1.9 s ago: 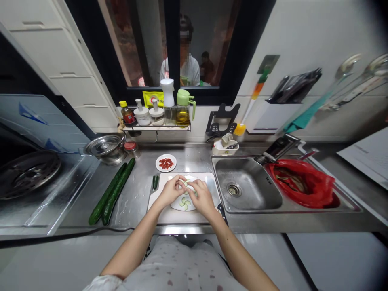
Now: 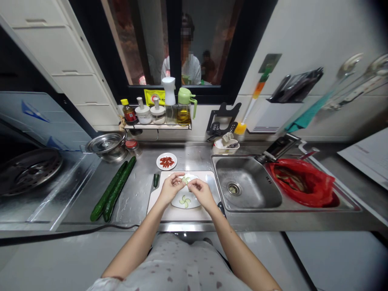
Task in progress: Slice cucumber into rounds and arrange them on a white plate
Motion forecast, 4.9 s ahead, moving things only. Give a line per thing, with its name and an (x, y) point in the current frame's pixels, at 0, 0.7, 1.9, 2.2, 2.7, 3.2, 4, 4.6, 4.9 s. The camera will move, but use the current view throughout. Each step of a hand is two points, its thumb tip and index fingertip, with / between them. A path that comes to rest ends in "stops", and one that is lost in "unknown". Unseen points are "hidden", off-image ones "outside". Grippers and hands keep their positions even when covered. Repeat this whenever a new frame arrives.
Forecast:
thin cucumber slice: (186, 180) (183, 179) (176, 185) stops
left hand: (187, 182)/(185, 174) (183, 181)/(181, 175) (171, 187)/(171, 185) (170, 188)/(172, 186) (170, 187)/(172, 186) (173, 188)/(173, 185) stops
right hand: (188, 184)/(188, 186) (185, 182)/(186, 184) (178, 184)/(178, 184) (178, 185)/(178, 185) (178, 185)/(178, 185) (178, 186)/(178, 187) (177, 188)/(177, 188) (179, 190)/(178, 191) (177, 192)/(177, 192)

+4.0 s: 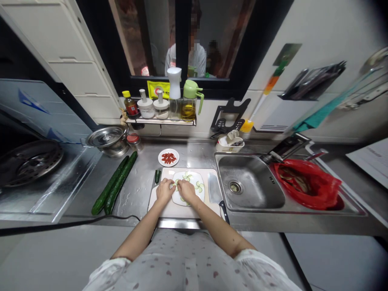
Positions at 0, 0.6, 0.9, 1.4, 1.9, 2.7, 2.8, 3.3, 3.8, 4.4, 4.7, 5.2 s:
right hand: (179, 185)/(178, 185) (180, 187)/(180, 188) (179, 189)/(179, 189) (180, 188)/(179, 186) (181, 188)/(181, 187) (181, 187)/(181, 188) (181, 188)/(181, 188) (186, 189)/(185, 186) (189, 187)/(188, 184) (178, 161)/(177, 162) (172, 160)/(171, 161) (173, 160)/(171, 160)

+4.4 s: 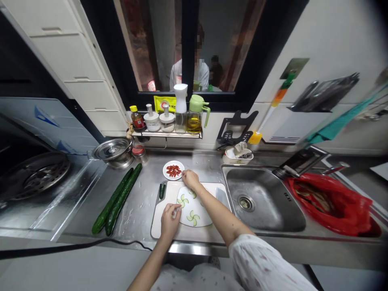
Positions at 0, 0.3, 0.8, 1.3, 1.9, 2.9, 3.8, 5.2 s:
red goji berry: hidden hidden (175, 170) (178, 177) (190, 197) (194, 192) stops
left hand: (179, 208)/(181, 206) (179, 208)/(181, 206) (175, 207)/(177, 206) (177, 199)/(177, 197) (189, 202)/(189, 204) (190, 192)/(191, 192) stops
right hand: (184, 175)/(182, 175) (177, 174)/(176, 174) (177, 174)/(176, 173) (178, 175)/(178, 176) (191, 202)/(189, 197) (196, 191)/(195, 192) stops

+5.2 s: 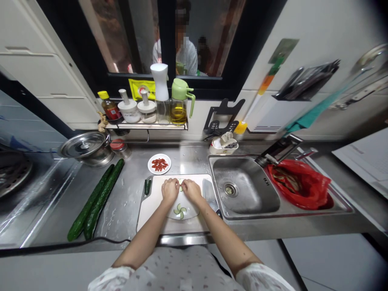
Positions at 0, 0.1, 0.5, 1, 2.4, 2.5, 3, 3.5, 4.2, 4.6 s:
red goji berry: hidden hidden hidden hidden (156, 165) (155, 165) (157, 165) (179, 176) (194, 195) (194, 196)
left hand: (178, 184)/(178, 184) (178, 183)/(178, 183) (177, 185)/(176, 185) (155, 174)/(155, 173) (156, 164)/(155, 164) (156, 163)/(155, 164) (158, 165)/(157, 164) (180, 176)/(178, 172) (194, 200)/(194, 194) (193, 201)/(194, 194)
right hand: (183, 185)/(182, 186) (183, 185)/(183, 186) (185, 187)/(184, 189) (195, 204)/(193, 207) (199, 209)/(197, 213) (198, 209)/(196, 212) (199, 210)/(197, 214) (198, 197)/(197, 198) (197, 202)/(196, 203) (196, 202)/(195, 202)

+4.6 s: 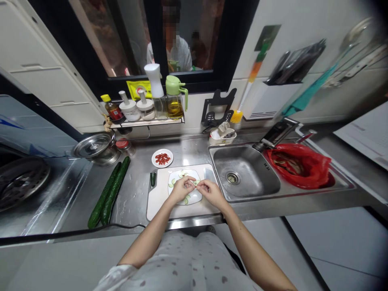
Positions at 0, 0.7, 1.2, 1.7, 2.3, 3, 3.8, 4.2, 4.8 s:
left hand: (195, 186)/(195, 181) (192, 182)/(193, 176) (191, 182)/(191, 179) (193, 182)/(193, 181) (194, 182)/(193, 181) (194, 182)/(193, 181) (194, 182)/(193, 180) (189, 179)/(189, 177) (160, 170)/(161, 169)

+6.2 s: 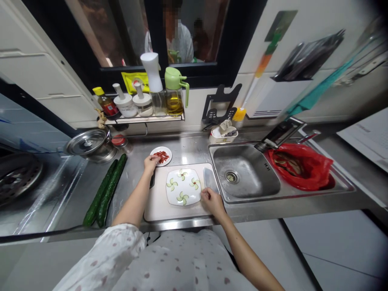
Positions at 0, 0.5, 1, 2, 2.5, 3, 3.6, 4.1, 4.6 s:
red goji berry: (159, 158) (168, 168) (178, 191) (182, 200) (183, 196) stops
left hand: (160, 157)/(159, 157) (169, 167)/(166, 167) (180, 191)/(177, 190) (183, 200)/(181, 201) (174, 198)/(174, 195) (177, 198)/(178, 196) (180, 197)/(180, 196) stops
right hand: (202, 193)/(202, 195) (199, 194)/(200, 196) (190, 196)/(188, 195) (185, 200)/(184, 201) (185, 196)/(184, 196) stops

